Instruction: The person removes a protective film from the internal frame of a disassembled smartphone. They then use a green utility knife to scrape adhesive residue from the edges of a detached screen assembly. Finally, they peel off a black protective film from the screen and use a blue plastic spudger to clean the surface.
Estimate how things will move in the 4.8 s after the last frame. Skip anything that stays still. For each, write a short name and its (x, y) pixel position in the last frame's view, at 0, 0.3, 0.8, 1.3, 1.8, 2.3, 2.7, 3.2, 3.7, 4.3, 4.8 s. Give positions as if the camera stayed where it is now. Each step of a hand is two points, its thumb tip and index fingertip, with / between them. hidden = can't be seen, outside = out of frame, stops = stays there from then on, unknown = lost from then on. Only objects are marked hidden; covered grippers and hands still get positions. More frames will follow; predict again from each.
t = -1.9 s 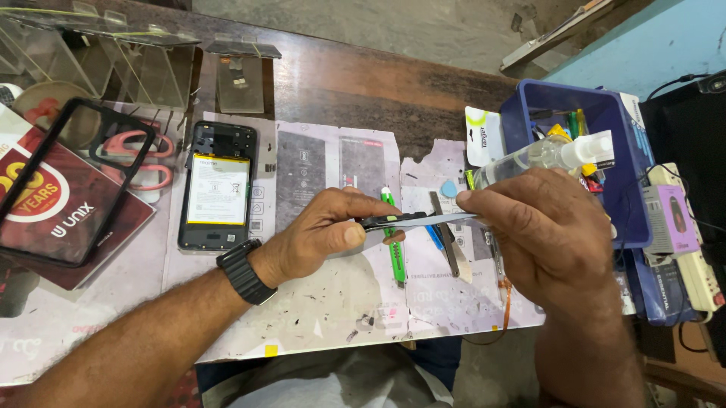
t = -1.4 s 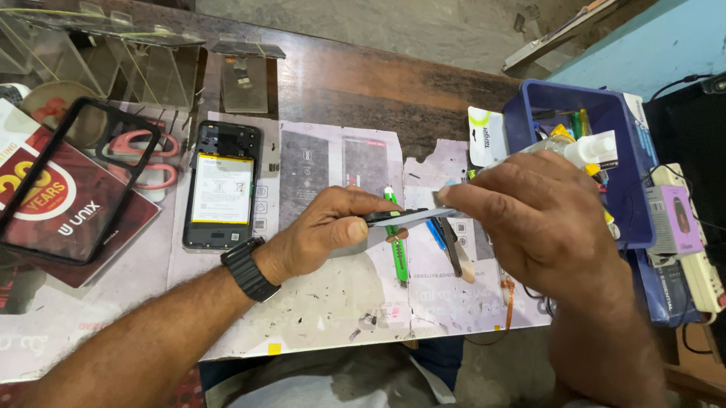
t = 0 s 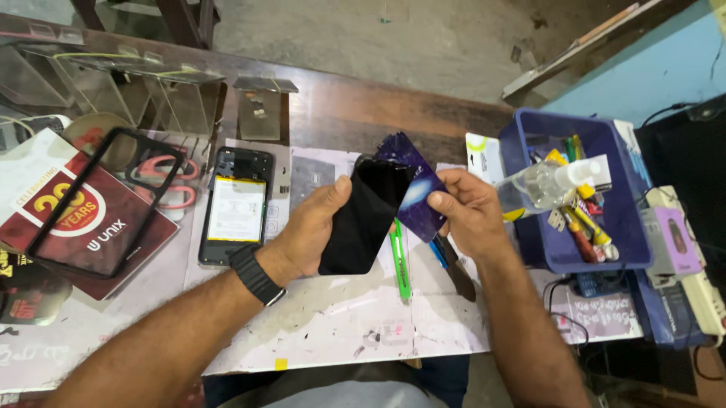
black and silver phone frame: hidden hidden hidden hidden (400, 207) (393, 212) (401, 218) (396, 221) (400, 225) (391, 230) (394, 223)
phone screen with orange flex cable: (364, 218) (366, 215) (370, 217) (373, 226) (377, 240) (375, 244) (397, 233) (403, 236) (408, 243) (402, 317) (402, 317)
purple plastic card: (415, 189) (411, 190) (430, 194) (445, 201) (455, 199) (444, 209) (437, 200) (427, 204) (438, 214) (433, 225) (469, 211)
left hand: (343, 176)/(380, 196) (343, 188)/(383, 205) (349, 185)/(387, 222) (362, 193)/(393, 224) (380, 218)/(406, 213) (381, 222)/(407, 215) (389, 235)/(411, 217) (392, 240)/(414, 216) (393, 241)/(415, 217) (380, 224)/(405, 213) (364, 198)/(398, 218)
right hand: (432, 197)/(426, 186) (434, 198)/(427, 190) (440, 199)/(433, 192) (431, 206)/(426, 193) (443, 203)/(444, 183) (448, 204)/(445, 193) (450, 209)/(451, 195) (457, 211)/(452, 200) (464, 215)/(457, 216) (459, 217)/(451, 204) (489, 197)/(493, 175)

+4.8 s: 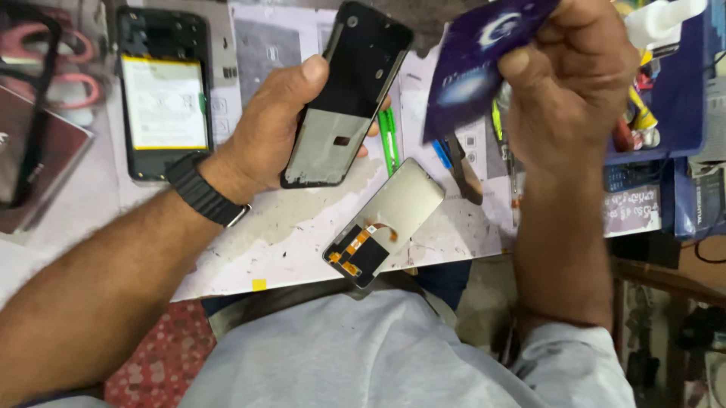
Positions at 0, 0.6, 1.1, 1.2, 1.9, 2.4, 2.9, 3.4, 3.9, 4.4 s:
black and silver phone frame: (346, 102) (338, 95) (337, 111) (336, 112) (340, 115) (345, 121) (347, 167) (341, 183) stops
phone screen with orange flex cable: (383, 223) (383, 223) (383, 223) (383, 223) (398, 230) (450, 146) (417, 86) (397, 73) (403, 89) (396, 71)
purple plastic card: (482, 66) (512, 171) (526, 238) stops
left hand: (313, 66)/(375, 100) (286, 31)/(368, 53) (304, 55)/(364, 67) (304, 56)/(364, 66) (317, 77)/(366, 84) (327, 98)/(350, 88) (344, 119)/(334, 86) (283, 65)/(284, 53) (332, 107)/(346, 94) (348, 106)/(373, 115)
right hand: (512, 57)/(523, 16) (504, 141)/(515, 116) (441, 205)/(454, 170) (419, 223)/(439, 171) (443, 194)/(441, 185) (536, 116)/(526, 95) (513, 57)/(508, 34) (489, 35)/(489, 3) (521, 41)/outside (442, 45)/(431, 50)

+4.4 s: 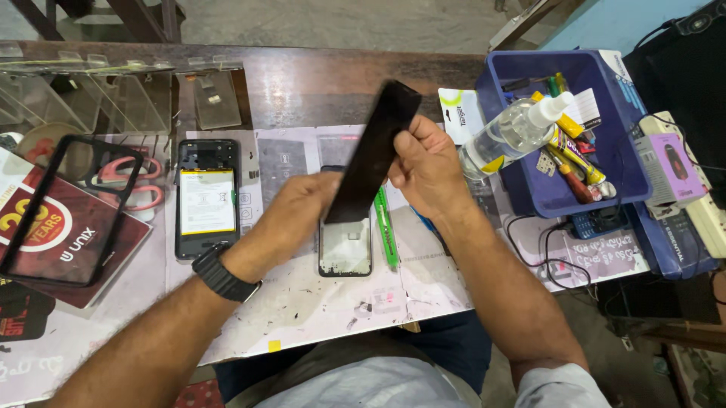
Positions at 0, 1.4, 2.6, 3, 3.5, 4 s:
left hand: (342, 181)/(363, 187) (335, 188)/(344, 173) (324, 176)/(344, 176) (327, 183)/(347, 173) (329, 180)/(347, 166) (326, 178)/(333, 151)
right hand: (402, 134)/(396, 138) (378, 179)/(372, 161) (382, 165)/(369, 134) (388, 169)/(377, 132) (395, 155)/(378, 142) (387, 158)/(370, 150)

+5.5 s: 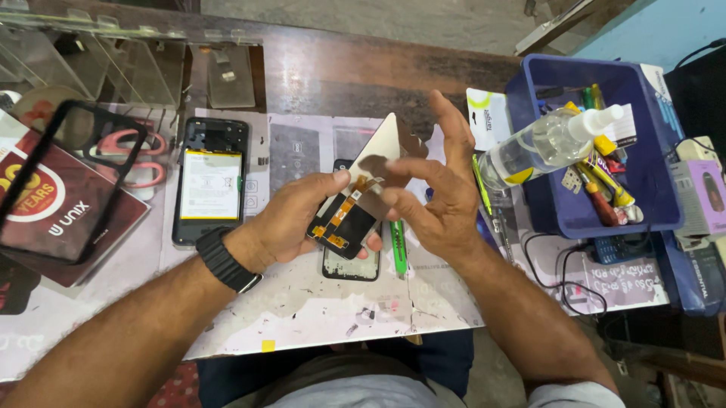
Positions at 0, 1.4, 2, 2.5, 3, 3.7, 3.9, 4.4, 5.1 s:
black and silver phone frame: (349, 263) (349, 263) (349, 263) (349, 263) (349, 263) (349, 263) (349, 263) (349, 263) (364, 234)
phone screen with orange flex cable: (366, 187) (363, 168) (354, 160) (351, 147) (365, 151) (359, 152) (326, 130) (309, 139) (309, 139)
left hand: (343, 169)/(383, 195) (325, 152)/(381, 167) (315, 143)/(377, 157) (329, 164)/(352, 138) (341, 168)/(339, 150) (228, 97)/(215, 76) (228, 93)/(217, 72) (346, 299)/(338, 245) (347, 299)/(332, 246)
right hand: (386, 191)/(393, 166) (430, 153)/(429, 147) (440, 145)/(427, 144) (435, 150)/(418, 150) (394, 174)/(391, 145) (379, 131)/(370, 120) (359, 113)/(360, 91) (388, 184)/(383, 167) (383, 176)/(385, 168)

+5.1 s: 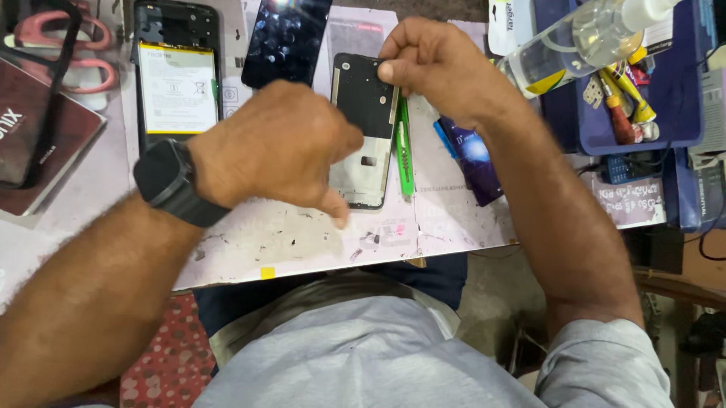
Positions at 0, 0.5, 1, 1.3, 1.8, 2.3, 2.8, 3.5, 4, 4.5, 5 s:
black and silver phone frame: (365, 133) (364, 117) (357, 79) (348, 54) (363, 58) (363, 56) (362, 67) (359, 71) (367, 72) (405, 86) (409, 92)
green utility knife: (405, 145) (405, 145) (405, 145) (405, 145) (405, 145) (405, 145) (405, 145) (405, 145) (469, 79) (429, 93) (420, 84)
left hand: (342, 215)/(323, 156) (333, 40)/(321, 19) (316, 42)/(402, 75) (309, 30)/(396, 61) (307, 36)/(401, 80) (311, 36)/(401, 88) (326, 50)/(391, 86) (311, 37)/(375, 70) (318, 34)/(375, 60) (340, 38)/(384, 68) (342, 42)/(388, 75)
right hand: (381, 73)/(383, 64) (399, 52)/(401, 49) (413, 19)/(413, 25) (410, 40)/outside (413, 90)/(392, 32) (418, 97)/(397, 46) (417, 82)/(403, 37) (420, 135)/(388, 130) (475, 115)/(483, 93) (452, 125)/(460, 86) (445, 130)/(457, 105)

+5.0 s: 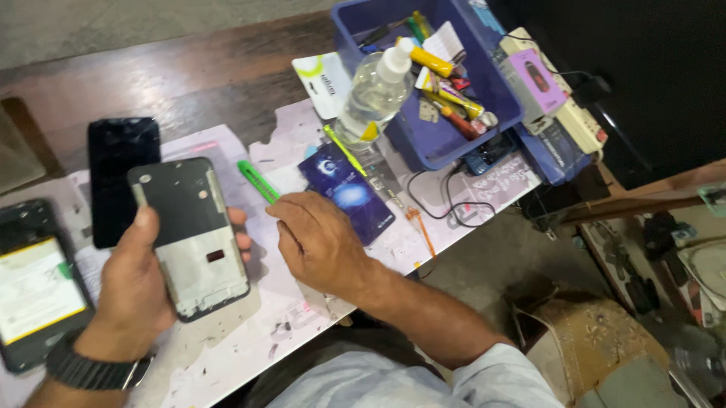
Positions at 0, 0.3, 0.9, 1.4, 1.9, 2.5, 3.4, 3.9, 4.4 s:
black and silver phone frame: (191, 239) (193, 237) (193, 232) (186, 235) (165, 236) (119, 247) (145, 233) (163, 269) (180, 266)
blue plastic spudger: hidden hidden hidden hidden (393, 128) (370, 117) (453, 187) (268, 215) (257, 210)
left hand: (144, 205)/(218, 198) (154, 204)/(221, 198) (179, 205)/(218, 197) (178, 212)/(209, 202) (157, 213)/(175, 198) (100, 227)/(139, 216) (95, 196)/(184, 195) (162, 276)/(205, 222) (182, 278)/(218, 225)
right hand: (284, 223)/(276, 205) (271, 240)/(267, 228) (316, 249)/(321, 231) (429, 161)/(434, 146) (448, 99)/(451, 76) (393, 125)/(396, 108) (444, 215)/(436, 192) (304, 235)/(255, 220) (295, 221)/(249, 214)

